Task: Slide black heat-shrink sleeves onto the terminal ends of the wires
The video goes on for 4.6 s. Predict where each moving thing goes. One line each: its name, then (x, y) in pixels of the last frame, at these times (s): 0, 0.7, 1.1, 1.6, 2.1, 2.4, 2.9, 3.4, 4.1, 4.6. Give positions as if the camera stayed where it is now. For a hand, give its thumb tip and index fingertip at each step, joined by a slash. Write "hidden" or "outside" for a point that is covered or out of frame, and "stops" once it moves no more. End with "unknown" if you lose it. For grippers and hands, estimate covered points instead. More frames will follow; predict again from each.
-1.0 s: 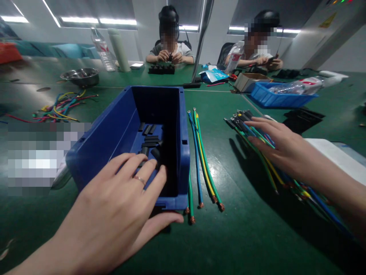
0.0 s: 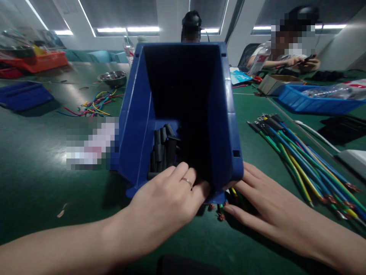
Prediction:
dark blue plastic bin: (178, 122) (169, 139) (176, 140) (177, 144) stops
blue wire with ring terminal: (223, 155) (223, 155) (223, 155) (223, 155) (223, 155) (223, 155) (228, 159) (286, 158) (256, 163) (270, 135)
left hand: (190, 185)/(197, 193) (193, 193)/(188, 188) (187, 195)/(187, 196) (188, 191)/(191, 191) (206, 205)/(193, 193) (215, 205)/(194, 192) (219, 204)/(198, 193) (215, 202)/(199, 197) (208, 197)/(199, 197) (210, 203)/(204, 195)
right hand: (224, 203)/(210, 169) (220, 211)/(209, 174) (222, 211)/(222, 208) (225, 220)/(219, 219) (226, 218)/(216, 214) (216, 209)/(214, 175) (225, 202)/(225, 193) unknown

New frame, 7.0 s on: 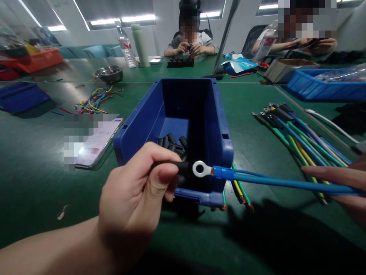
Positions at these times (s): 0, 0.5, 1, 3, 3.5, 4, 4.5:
blue wire with ring terminal: hidden (286, 205) (280, 194) (281, 207) (301, 237) (289, 190) (349, 110)
black heat-shrink sleeve: (173, 167) (200, 197) (219, 195) (224, 203) (206, 200) (216, 178) (305, 78)
left hand: (172, 164)/(182, 172) (219, 214)/(206, 193) (206, 200)/(213, 188) (202, 186)/(199, 214) (186, 176)/(173, 210) (191, 180)/(190, 186) (203, 201)/(193, 164)

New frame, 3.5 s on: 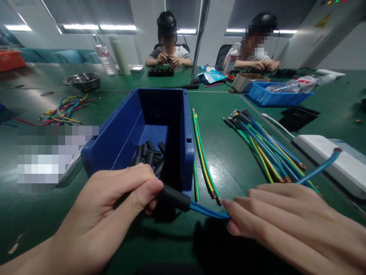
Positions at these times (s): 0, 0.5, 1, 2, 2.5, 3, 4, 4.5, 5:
blue wire with ring terminal: (240, 214) (238, 179) (278, 114) hidden hidden hidden hidden hidden hidden
black heat-shrink sleeve: (173, 198) (185, 177) (250, 90) hidden hidden hidden hidden hidden hidden
green wire with yellow collar: (205, 160) (205, 160) (205, 160) (205, 160) (205, 160) (201, 159) (206, 187) stops
yellow wire with ring terminal: (202, 158) (202, 158) (202, 158) (202, 158) (202, 158) (198, 159) (200, 190) stops
left hand: (155, 179)/(145, 213) (162, 182)/(165, 189) (175, 200)/(169, 168) (178, 200)/(165, 182) (184, 198)/(162, 192) (184, 201)/(164, 194) (184, 200)/(165, 195) (184, 199)/(165, 194) (177, 198)/(164, 192)
right hand: (260, 226)/(223, 210) (249, 179)/(233, 179) (276, 115)/(274, 110) (265, 135)/(258, 123) (227, 164)/(219, 130) (199, 215)/(193, 166) (192, 224)/(188, 163) (194, 210)/(189, 162) (199, 234)/(189, 159)

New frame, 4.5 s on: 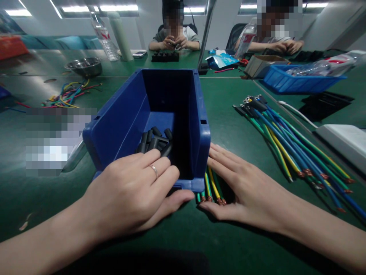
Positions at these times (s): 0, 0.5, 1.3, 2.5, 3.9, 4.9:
green wire with yellow collar: (216, 180) (215, 178) (214, 177) (212, 172) (212, 161) (209, 158)
left hand: (191, 188)/(170, 182) (184, 186)/(169, 179) (182, 185)/(168, 187) (184, 184)/(185, 184) (190, 198)/(190, 189) (190, 198)/(194, 187)
right hand: (200, 199)/(195, 151) (205, 222)/(197, 147) (212, 211)/(198, 150) (219, 203)/(232, 205) (224, 198)/(231, 203) (213, 185)/(207, 174)

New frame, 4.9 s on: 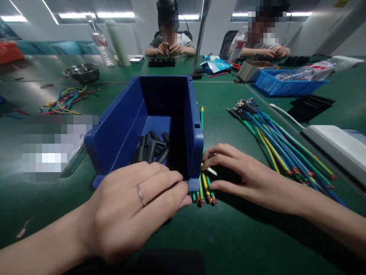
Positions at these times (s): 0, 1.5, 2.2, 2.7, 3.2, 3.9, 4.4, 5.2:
green wire with yellow collar: (204, 160) (204, 164) (205, 158) (209, 175) stops
left hand: (185, 198)/(189, 188) (173, 200)/(186, 190) (183, 195)/(185, 185) (185, 193)/(186, 189) (186, 193)/(187, 189) (187, 190)/(187, 187) stops
right hand: (208, 186)/(202, 176) (209, 226)/(196, 167) (209, 204)/(208, 180) (209, 188)/(197, 159) (206, 201)/(195, 160) (208, 199)/(194, 160) (206, 207)/(196, 158) (203, 216)/(195, 158)

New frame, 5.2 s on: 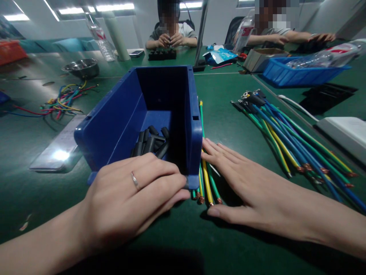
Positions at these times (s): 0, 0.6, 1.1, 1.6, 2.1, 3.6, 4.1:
green wire with yellow collar: (210, 174) (210, 175) (218, 156) (214, 161) (212, 158) (213, 166) (211, 169)
right hand: (203, 214)/(197, 154) (204, 216)/(196, 152) (220, 188)/(216, 178) (224, 187)/(218, 187) (226, 177)/(210, 184) (225, 193)/(224, 203) (214, 206)/(230, 210)

